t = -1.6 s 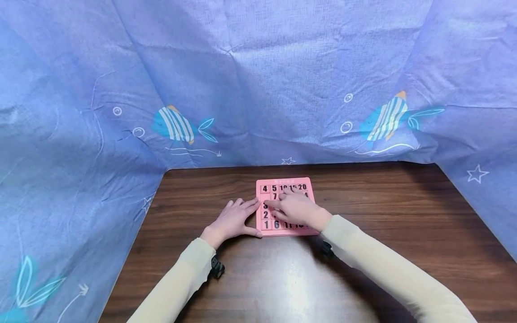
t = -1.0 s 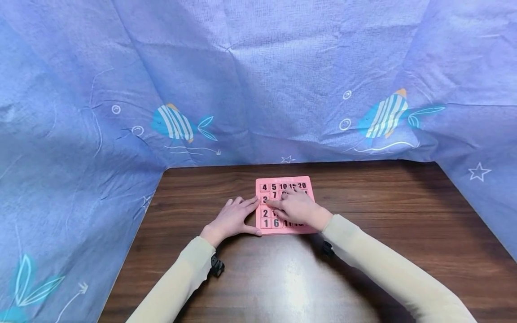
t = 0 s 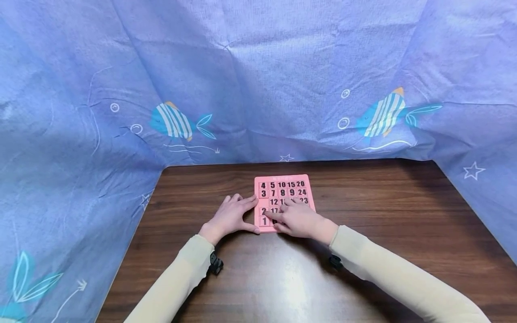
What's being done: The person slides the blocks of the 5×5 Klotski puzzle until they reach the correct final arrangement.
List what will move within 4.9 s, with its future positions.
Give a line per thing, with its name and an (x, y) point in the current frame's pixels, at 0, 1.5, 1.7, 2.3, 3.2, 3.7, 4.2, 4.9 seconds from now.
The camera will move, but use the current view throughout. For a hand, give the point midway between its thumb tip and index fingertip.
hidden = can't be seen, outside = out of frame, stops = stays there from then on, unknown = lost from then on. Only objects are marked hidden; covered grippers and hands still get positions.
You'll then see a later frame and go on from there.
pink tile number 1: (265, 222) (264, 216) (264, 211) stops
pink tile number 6: (275, 222) hidden hidden (275, 221) (273, 220) (264, 221) stops
pink tile number 11: (286, 221) (286, 221) (286, 221) (286, 221) (286, 221) (286, 221) (286, 220) (275, 221)
right hand: (269, 221) (269, 226) (269, 221) (280, 229) (278, 230) (271, 229) (291, 227) (282, 231)

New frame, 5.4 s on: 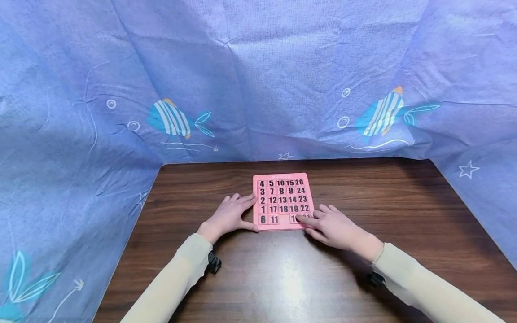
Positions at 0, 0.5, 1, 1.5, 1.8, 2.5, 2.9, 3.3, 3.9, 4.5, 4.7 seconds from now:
pink tile number 16: (296, 219) (288, 219) stops
pink tile number 21: (306, 218) (306, 218) (306, 218) (300, 219) (296, 219) stops
pink tile number 22: (305, 208) (305, 208) (305, 208) (305, 208) (305, 208) (306, 217) stops
right hand: (301, 226) (296, 228) (303, 225) (308, 227) (303, 226) (310, 224) (308, 215) (307, 207) (308, 215) (307, 199) (307, 203)

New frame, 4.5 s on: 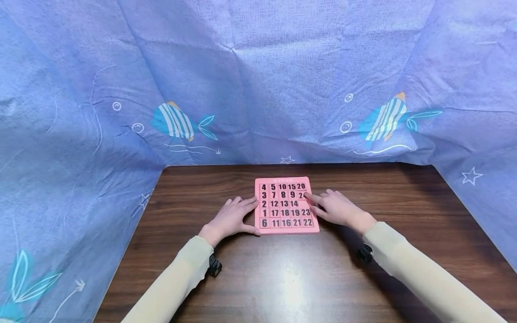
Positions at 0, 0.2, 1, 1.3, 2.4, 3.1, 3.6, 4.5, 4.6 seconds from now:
right hand: (308, 203) (309, 207) (307, 196) (306, 197) (300, 195) (293, 194) (292, 195) (278, 194) (279, 194)

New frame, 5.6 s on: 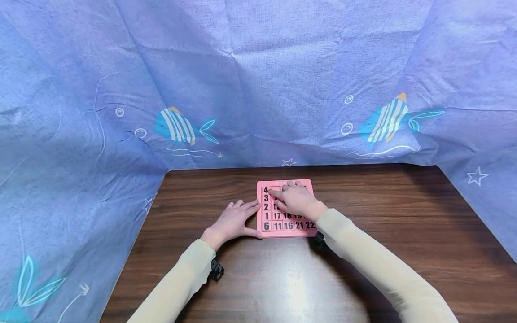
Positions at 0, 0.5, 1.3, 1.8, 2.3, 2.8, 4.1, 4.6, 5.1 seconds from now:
pink tile number 6: (267, 226) (267, 226) (267, 226) (267, 226) (267, 226) (267, 226) (267, 226) (267, 225) (266, 216)
right hand: (272, 197) (281, 196) (270, 204) (269, 197) (268, 215) (269, 206) (271, 216) (271, 234) (272, 223)

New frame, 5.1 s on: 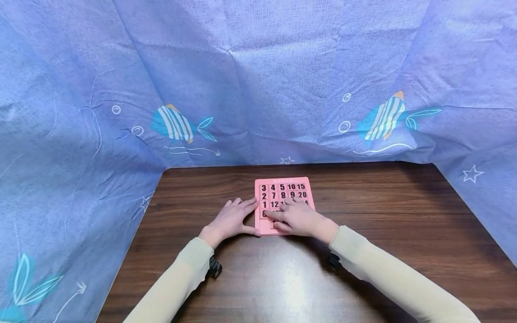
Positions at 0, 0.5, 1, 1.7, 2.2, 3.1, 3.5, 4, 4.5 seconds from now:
pink tile number 11: (276, 224) (276, 223) (266, 225) stops
right hand: (270, 221) (281, 233) (272, 235) (290, 235) (285, 235) (297, 233) (304, 231) (311, 232) (307, 224)

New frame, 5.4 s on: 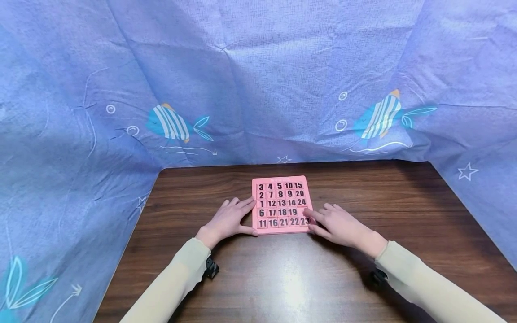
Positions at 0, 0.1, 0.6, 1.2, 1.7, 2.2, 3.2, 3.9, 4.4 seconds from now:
right hand: (307, 221) (307, 214) (306, 210) (308, 218) (305, 201) (307, 210) (301, 197) (293, 196) (294, 195)

